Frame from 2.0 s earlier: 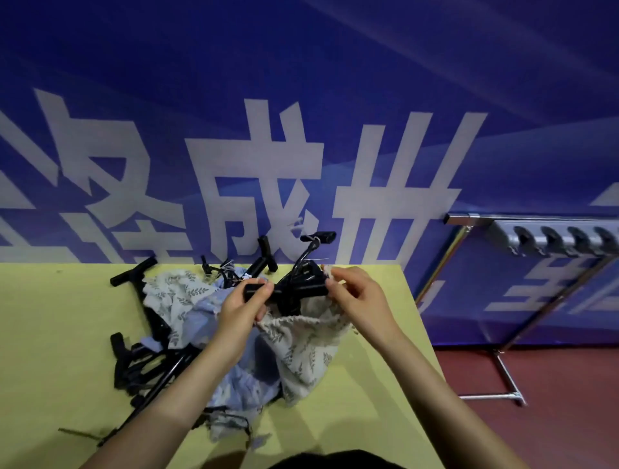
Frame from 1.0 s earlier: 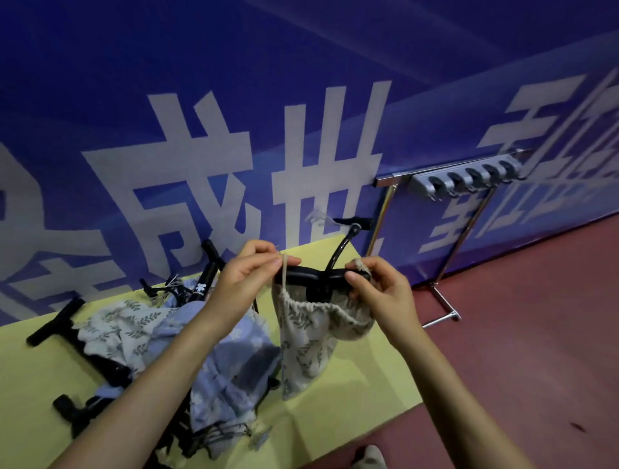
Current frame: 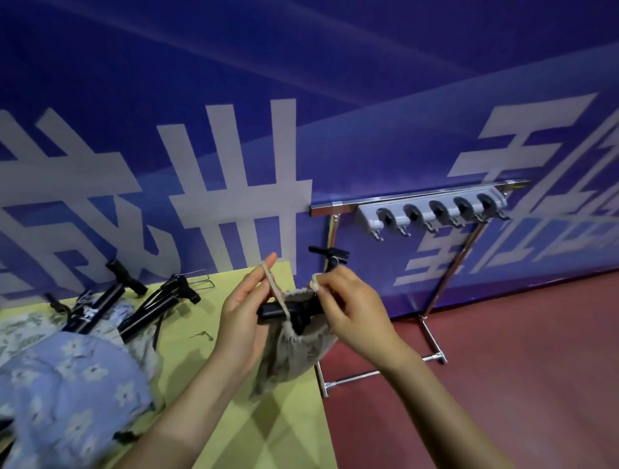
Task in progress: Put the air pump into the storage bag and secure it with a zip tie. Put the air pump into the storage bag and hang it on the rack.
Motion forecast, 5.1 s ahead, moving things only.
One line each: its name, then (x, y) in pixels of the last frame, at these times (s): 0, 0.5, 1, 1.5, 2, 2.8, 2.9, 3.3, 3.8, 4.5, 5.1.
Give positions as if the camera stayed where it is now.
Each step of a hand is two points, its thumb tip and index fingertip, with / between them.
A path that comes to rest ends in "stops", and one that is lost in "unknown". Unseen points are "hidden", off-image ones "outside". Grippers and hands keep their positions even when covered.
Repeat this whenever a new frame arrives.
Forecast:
leaf-print drawstring bag with black air pump: (295, 343) (282, 351) (305, 359) (339, 317) (359, 294) (388, 293) (393, 294) (379, 306) (369, 285) (362, 298) (362, 288)
left hand: (271, 279)/(278, 255) (286, 321)/(292, 267) (284, 306)/(292, 288) (330, 238)/(343, 235) (359, 229)/(361, 208) (394, 233)/(396, 222) (396, 235)/(398, 226) (398, 235)/(396, 246) (379, 241)/(376, 249) (357, 242)/(363, 247) (298, 280)/(309, 277)
right hand: (317, 285)/(311, 285) (336, 286)/(321, 283) (345, 294)/(335, 280) (362, 245)/(355, 249) (386, 234)/(385, 234) (396, 240)/(403, 243) (401, 237)/(403, 241) (410, 234)/(415, 238) (387, 237)/(391, 238) (379, 239)/(378, 244) (333, 268)/(329, 265)

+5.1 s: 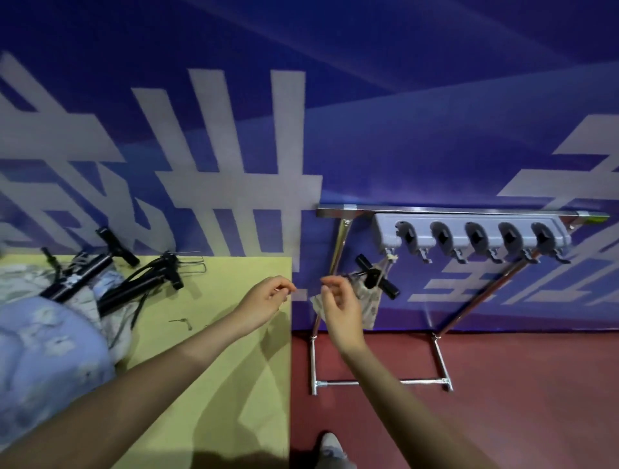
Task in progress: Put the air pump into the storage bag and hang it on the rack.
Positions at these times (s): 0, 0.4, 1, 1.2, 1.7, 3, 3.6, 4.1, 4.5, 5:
light blue floral drawstring bag: (48, 358) (48, 358) (77, 361) (77, 364) (74, 322) (89, 320) (51, 371) (80, 364) (82, 341) (89, 349)
left hand: (280, 291)/(292, 292) (105, 319)/(115, 319) outside (21, 326)/outside outside outside outside outside outside outside
right hand: (320, 288)/(316, 284) (160, 340)/(141, 346) (89, 339)/(109, 337) (75, 381)/(94, 387) (40, 293)/(21, 308) (71, 340)/(61, 357) outside outside (21, 347)/(19, 354) (5, 345)/(40, 319)

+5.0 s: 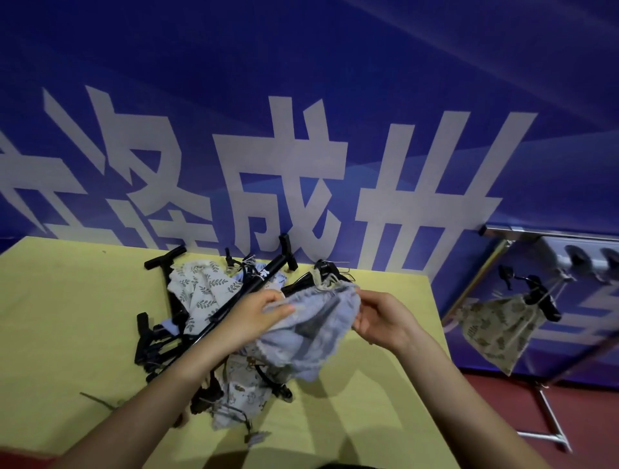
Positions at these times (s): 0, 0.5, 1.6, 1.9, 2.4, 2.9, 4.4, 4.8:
light blue floral drawstring bag: (308, 329) (311, 333) (306, 375) (307, 375) (304, 382) (298, 385) (321, 395) (321, 399)
black T-handle air pump with white logo: (224, 311) (224, 311) (224, 311) (224, 311) (224, 311) (224, 311) (224, 311) (229, 300)
left hand: (292, 305)/(281, 315) (279, 289)/(281, 284) (305, 321)/(314, 334) (316, 314)/(319, 330) (302, 330)/(303, 337) (288, 345)/(292, 349) (284, 337)/(286, 332) (234, 316)/(219, 321)
right hand: (342, 299)/(335, 287) (349, 306)/(351, 319) (369, 348)/(374, 344) (369, 340)/(373, 346) (360, 372)/(361, 380) (326, 345)/(320, 354) (338, 354)/(343, 369) (321, 334)/(319, 350)

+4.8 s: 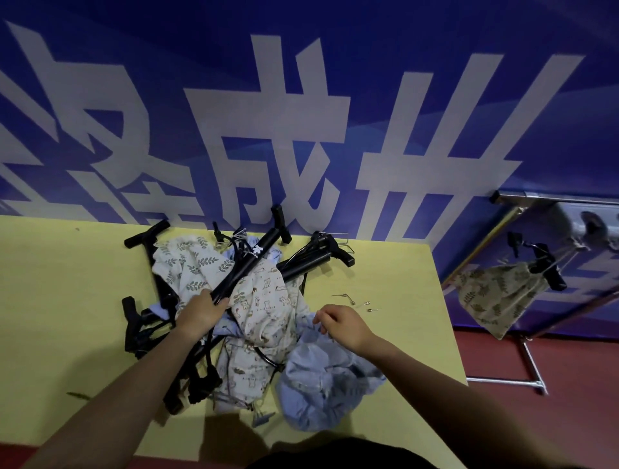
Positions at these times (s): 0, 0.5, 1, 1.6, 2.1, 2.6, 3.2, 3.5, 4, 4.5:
black T-handle air pump with white logo: (221, 292) (242, 261) (282, 273) (301, 266) (297, 276) (311, 277) (321, 272) (327, 278) (324, 271) (323, 270)
left hand: (228, 297)/(212, 302) (236, 269)/(232, 267) (281, 271)/(279, 272) (239, 240)/(230, 233) (177, 251)/(154, 249) (207, 265)/(199, 276) (235, 263)/(242, 224) (236, 259)/(235, 255) (257, 259)/(262, 240) (251, 246)/(251, 242)
right hand: (322, 314)/(321, 331) (338, 259)/(341, 251) (399, 230)/(402, 253) (418, 271)/(412, 294) (419, 280)/(426, 306) (442, 275)/(440, 297) (430, 290)/(429, 308) (437, 280)/(432, 296) (425, 272)/(430, 297) (419, 277)/(423, 304)

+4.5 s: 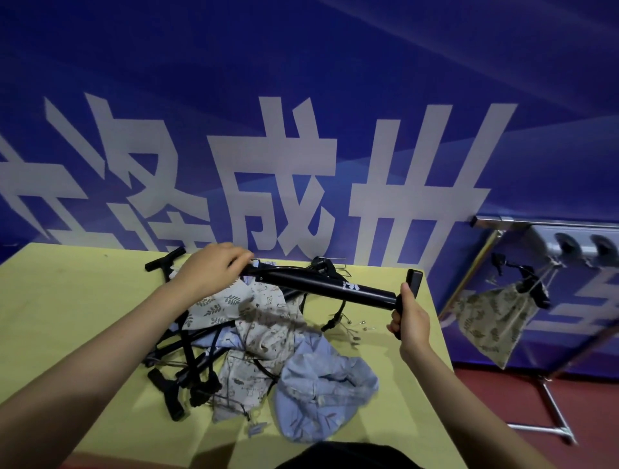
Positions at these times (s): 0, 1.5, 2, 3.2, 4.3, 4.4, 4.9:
black T-handle air pump with white logo: (317, 284) (309, 283) (308, 288) (288, 329) (283, 337) (286, 336) (289, 344)
left hand: (252, 254)/(253, 254) (247, 248)/(253, 255) (308, 276)/(296, 293) (312, 312)/(304, 332) (312, 312)/(313, 316) (315, 316)/(312, 324) (320, 329)/(314, 333)
right hand: (401, 286)/(405, 310) (389, 282)/(387, 307) (387, 267)/(384, 289) (350, 266)/(338, 279) (370, 254)/(361, 272) (369, 257)/(364, 281) (376, 259)/(368, 275)

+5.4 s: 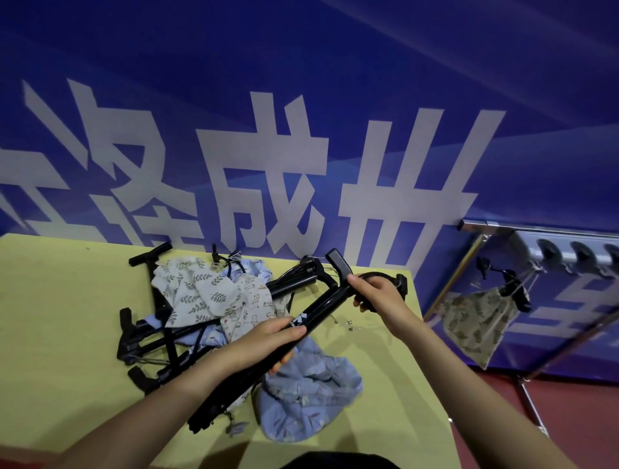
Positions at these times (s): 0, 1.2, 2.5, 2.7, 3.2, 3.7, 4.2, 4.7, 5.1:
light blue floral drawstring bag: (306, 391) (306, 391) (304, 384) (306, 383) (303, 380) (313, 362) (342, 353) (332, 353) (330, 371)
black T-handle air pump with white logo: (276, 348) (319, 332) (395, 358) (393, 360) (382, 355) (369, 363) (354, 335) (345, 325) (337, 338)
left hand: (307, 327)/(304, 331) (287, 295)/(286, 295) (291, 340)/(288, 349) (302, 343)/(300, 351) (314, 342)/(323, 351) (340, 306)/(351, 308) (345, 274)/(354, 283) (314, 295)/(305, 310) (320, 327)/(312, 342)
right hand: (346, 275)/(342, 288) (393, 323)/(388, 324) (473, 350)/(464, 355) (470, 349)/(461, 354) (457, 345)/(451, 345) (421, 351)/(419, 337) (360, 326)/(365, 317) (340, 298)/(355, 298) (331, 306)/(340, 301)

